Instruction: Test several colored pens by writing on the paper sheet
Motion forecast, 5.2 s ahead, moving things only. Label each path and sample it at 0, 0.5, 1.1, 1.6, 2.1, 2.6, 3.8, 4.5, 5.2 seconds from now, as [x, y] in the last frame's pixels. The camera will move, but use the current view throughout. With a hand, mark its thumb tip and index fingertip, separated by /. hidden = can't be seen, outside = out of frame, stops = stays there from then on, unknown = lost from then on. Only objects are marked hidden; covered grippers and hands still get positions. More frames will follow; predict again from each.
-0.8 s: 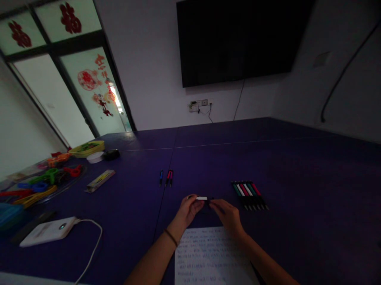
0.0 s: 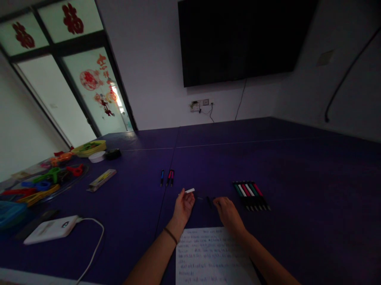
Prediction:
white retractable pen: [189, 191] [195, 195] [199, 197] [197, 197] [189, 193] [189, 193] [197, 198] [194, 196] [191, 193]
thin pen refill: [201, 198] hidden hidden hidden hidden [212, 192] [210, 201] [208, 198] [204, 194]
left hand: [185, 190]/[187, 194] [192, 192]/[191, 194] [201, 199]/[199, 198] [199, 199]/[200, 197] [190, 192]/[190, 194] [190, 191]/[190, 194] [201, 200]/[202, 199] [197, 196]/[198, 197] [192, 192]/[193, 195]
right hand: [215, 203]/[213, 206] [218, 201]/[215, 205] [215, 203]/[213, 206] [214, 204]/[213, 196] [211, 209]/[208, 212] [221, 200]/[217, 196] [215, 205]/[210, 203] [219, 200]/[216, 195] [214, 205]/[208, 202]

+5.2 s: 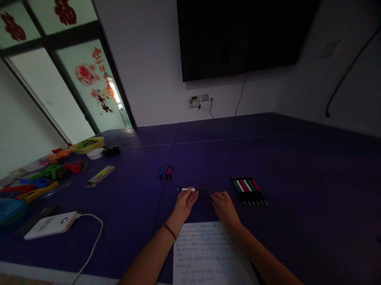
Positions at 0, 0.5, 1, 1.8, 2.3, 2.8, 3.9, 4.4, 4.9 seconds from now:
black pen grip section: hidden [210, 191] [209, 193] [195, 187] [202, 192] [205, 194] stops
right hand: [212, 201]/[206, 198] [216, 195]/[212, 192] [216, 196]/[211, 192] [221, 218]/[217, 214] [212, 201]/[212, 203] [212, 198]/[210, 197] [214, 197]/[214, 195] [215, 194]/[214, 200] [214, 195]/[213, 202]

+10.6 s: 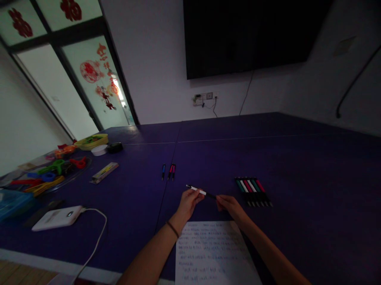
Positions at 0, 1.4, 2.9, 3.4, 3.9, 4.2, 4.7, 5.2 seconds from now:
white retractable pen: [201, 192] [197, 189] [204, 193] [212, 198] [213, 200] [215, 205] stops
black pen grip section: [211, 196] [205, 198] [210, 205] [208, 210] [214, 214] [214, 218] [215, 215] [216, 215]
silver pen tip cone: hidden hidden [214, 211] [206, 216] [214, 223] [213, 226] [216, 224] [216, 224]
left hand: [200, 191]/[201, 192] [203, 194]/[203, 193] [209, 199]/[208, 198] [213, 203]/[211, 203] [216, 206]/[215, 206] [218, 209]/[218, 210] [211, 200]/[218, 205] [200, 190]/[219, 206]
right hand: [216, 196]/[219, 208] [209, 208]/[208, 210] unknown

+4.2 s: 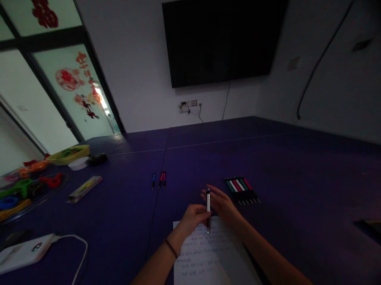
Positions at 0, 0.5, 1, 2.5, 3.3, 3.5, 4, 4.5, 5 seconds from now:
left hand: [211, 212]/[212, 213] [204, 203]/[212, 208] [193, 194]/[212, 208] [206, 208]/[208, 205] [203, 205]/[209, 204] [206, 209]/[209, 205] [209, 213]/[212, 207] [209, 214]/[212, 206] [206, 206]/[210, 205]
right hand: [211, 192]/[208, 184] [207, 196]/[205, 189] [206, 196]/[203, 191] [210, 193]/[206, 189] [208, 193]/[205, 189] [208, 195]/[204, 190] [206, 198]/[203, 190] [206, 196]/[204, 192] [205, 197]/[200, 193]

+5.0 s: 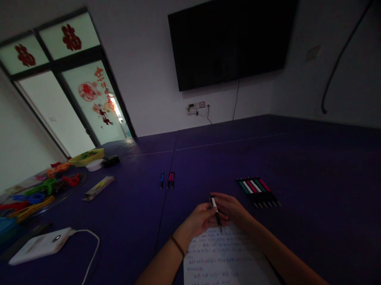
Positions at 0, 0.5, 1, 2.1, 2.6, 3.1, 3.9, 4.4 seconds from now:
black pen grip section: [219, 222] [214, 213] [220, 226] [218, 227] [219, 226] stops
silver pen tip cone: [221, 230] [222, 233] [223, 236] [220, 238] [221, 236] [220, 234] stops
left hand: [216, 208]/[221, 208] [213, 204]/[217, 206] [218, 211]/[220, 205] [218, 213]/[220, 207] [217, 212]/[210, 193] stops

